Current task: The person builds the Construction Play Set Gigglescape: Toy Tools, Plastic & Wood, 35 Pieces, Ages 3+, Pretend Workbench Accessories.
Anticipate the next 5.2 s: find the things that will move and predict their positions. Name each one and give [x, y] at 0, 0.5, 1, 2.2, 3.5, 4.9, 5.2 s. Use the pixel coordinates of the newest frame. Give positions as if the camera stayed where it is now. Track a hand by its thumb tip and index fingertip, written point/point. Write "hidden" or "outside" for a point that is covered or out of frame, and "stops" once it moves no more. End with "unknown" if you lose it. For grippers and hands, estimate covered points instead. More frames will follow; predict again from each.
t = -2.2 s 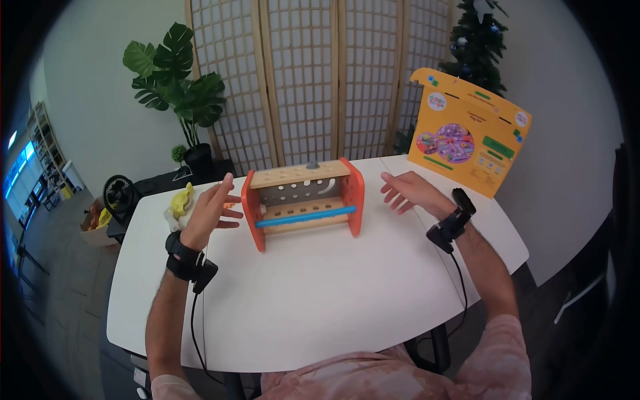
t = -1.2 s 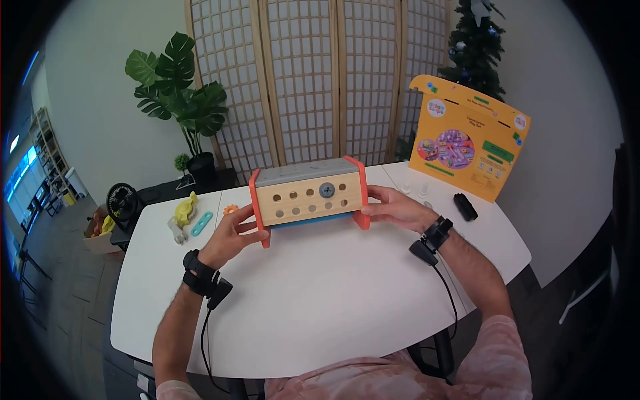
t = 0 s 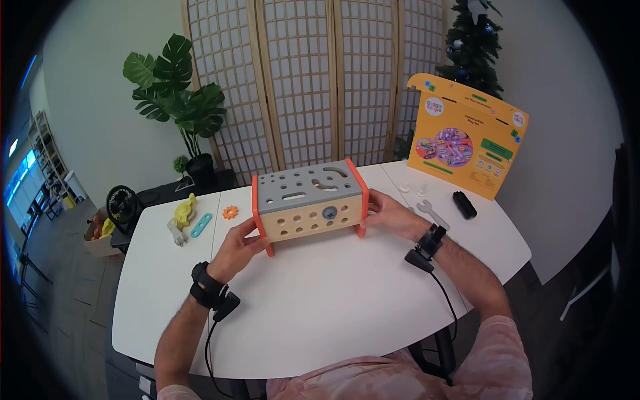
orange toy gear: [230, 212] [230, 212] hidden [236, 201] [296, 221] stops
white toy bolt: [422, 188] [422, 188] hidden [409, 179] [303, 232] [300, 226] [300, 226]
left hand: [268, 238]/[268, 214] [252, 229]/[258, 211] [240, 207]/[231, 192] [230, 199]/[231, 191] [284, 226]/[282, 194] [286, 242]/[290, 195] [285, 244]/[291, 196]
right hand: [362, 222]/[353, 197] [361, 221]/[353, 194] [420, 181]/[422, 169] [411, 182]/[409, 179] [302, 238]/[297, 227] [322, 244]/[329, 231] [347, 256]/[363, 252]

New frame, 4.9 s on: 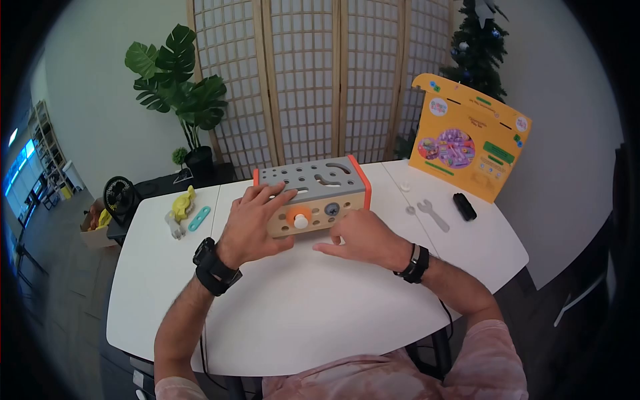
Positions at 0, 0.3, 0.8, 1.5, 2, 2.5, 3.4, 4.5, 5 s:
white toy bolt: [405, 187] [405, 187] [400, 177] [392, 163] [351, 175] stops
left hand: [286, 238]/[292, 190] [285, 240]/[292, 192] [283, 241]/[292, 190] [276, 219]/[275, 178] [274, 218]/[269, 187] stops
right hand: [323, 241]/[330, 228] [347, 254]/[363, 250] [404, 197]/[401, 194] [390, 171]/[390, 158] [350, 179]/[349, 171] [352, 170]/[353, 171] [353, 189]/[351, 171] stops

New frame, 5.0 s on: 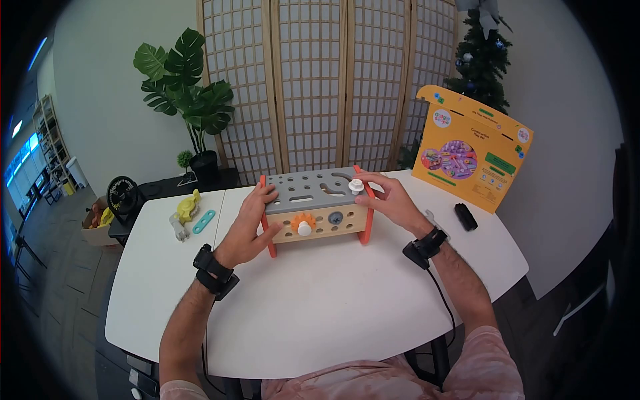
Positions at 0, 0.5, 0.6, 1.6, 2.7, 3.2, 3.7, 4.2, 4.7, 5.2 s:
yellow and gray toy circular saw: [185, 212] [185, 212] [185, 212] [185, 212] [213, 149] [268, 156] [269, 160] stops
left hand: [279, 224]/[275, 192] [279, 224]/[275, 192] [279, 224]/[275, 192] [238, 197]/[228, 170] [220, 172]/[223, 175] [268, 169]/[273, 161] [270, 175]/[272, 163] [271, 175]/[272, 162] [271, 178]/[271, 164] [272, 177]/[266, 172]
right hand: [358, 199]/[353, 178] [358, 198]/[354, 175] [358, 198]/[354, 175] [354, 211]/[353, 176] [353, 214]/[355, 177] [354, 213]/[355, 178] [353, 214]/[355, 177] [352, 214]/[355, 177] [354, 211]/[353, 170] [351, 200]/[352, 163]

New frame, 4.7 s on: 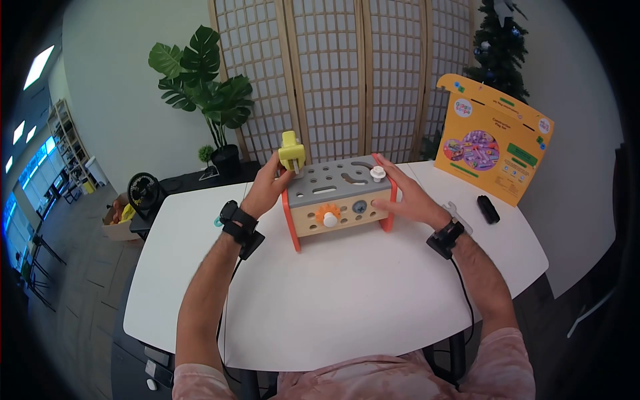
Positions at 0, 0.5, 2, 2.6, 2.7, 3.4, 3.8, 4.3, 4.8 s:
wooden toy workbench with orange ends: [339, 196] [334, 194] [329, 197] [329, 196] [328, 195] stops
yellow and gray toy circular saw: [292, 154] [294, 155] [305, 159] stops
teal three-hole strip: [219, 221] [219, 221] [219, 221] [219, 221] [219, 221] [227, 212] [236, 203] [309, 202] [315, 201]
left hand: [293, 169]/[292, 155] [294, 168]/[288, 163] [297, 183]/[284, 181] [295, 184]/[284, 178] [283, 186]/[279, 176] [222, 221]/[221, 215] [228, 213]/[227, 207] [294, 213]/[293, 201] [306, 219]/[302, 188]

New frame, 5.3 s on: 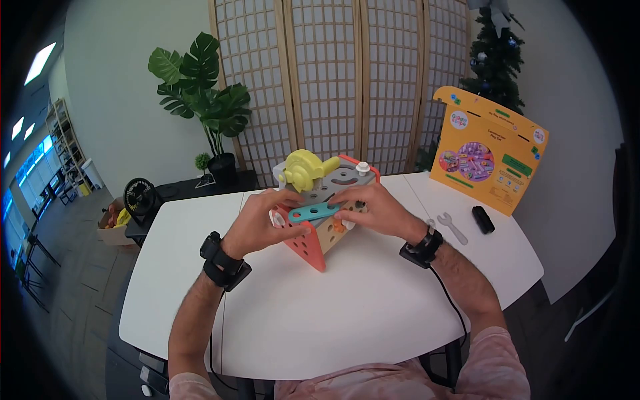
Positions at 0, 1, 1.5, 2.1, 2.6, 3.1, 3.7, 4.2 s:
small gray washer: hidden hidden hidden [430, 222] [379, 239] [348, 244] stops
gray toy wrench: [452, 228] [452, 228] [452, 228] [452, 228] [452, 228] [452, 228] [454, 230] [398, 226]
left hand: [306, 231]/[301, 200] [310, 230]/[300, 198] [301, 233]/[296, 193] [236, 246]/[230, 227] [250, 253]/[245, 240] [256, 267]/[251, 254] stops
right hand: [339, 216]/[333, 202] [339, 217]/[332, 193] [352, 212]/[344, 185] [455, 221]/[444, 214] [395, 240]/[385, 238] [375, 237]/[361, 232] [450, 218]/[446, 216] [416, 229]/[413, 224]

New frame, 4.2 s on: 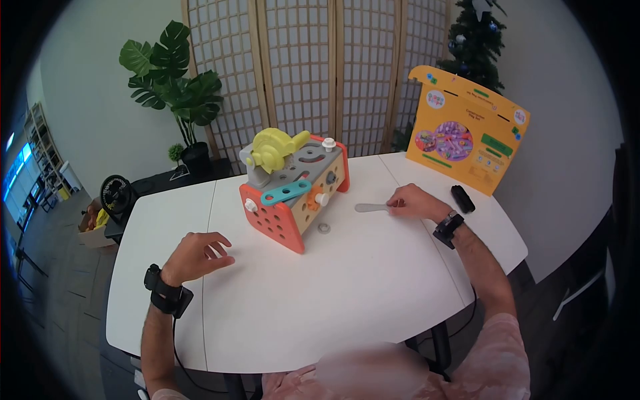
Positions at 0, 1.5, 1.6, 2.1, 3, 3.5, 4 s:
gray toy wrench: [375, 207] [336, 209] stops
right hand: [393, 210]/[390, 205] [354, 207]/[348, 198] [360, 207]/[351, 198] [365, 216]/[353, 209] [360, 221]/[348, 213] stops

